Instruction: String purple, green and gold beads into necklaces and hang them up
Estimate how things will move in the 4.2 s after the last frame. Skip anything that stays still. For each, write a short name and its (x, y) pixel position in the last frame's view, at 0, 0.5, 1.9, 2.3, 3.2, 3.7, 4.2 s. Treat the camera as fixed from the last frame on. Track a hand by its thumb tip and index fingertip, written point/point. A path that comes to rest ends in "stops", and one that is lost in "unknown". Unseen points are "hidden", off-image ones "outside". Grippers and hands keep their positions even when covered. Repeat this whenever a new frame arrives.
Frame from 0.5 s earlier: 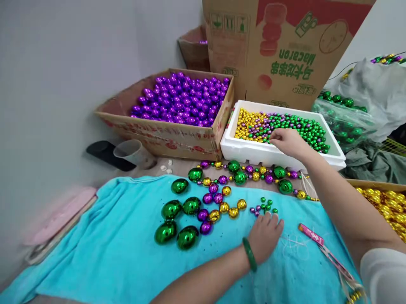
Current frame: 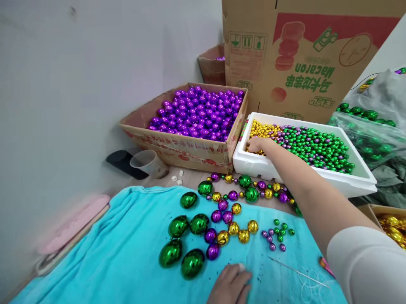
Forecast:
handful of small gold beads: hidden hidden hidden hidden (276, 230) (264, 236) (268, 241)
left hand: (247, 288)/(252, 277) (245, 274)/(250, 264) unknown
right hand: (250, 155)/(245, 151) (253, 141)/(253, 145) (247, 147)/(248, 147) (243, 152)/(244, 150) (274, 222)/(265, 219) (267, 248)/(261, 232) (302, 281)/(295, 270)

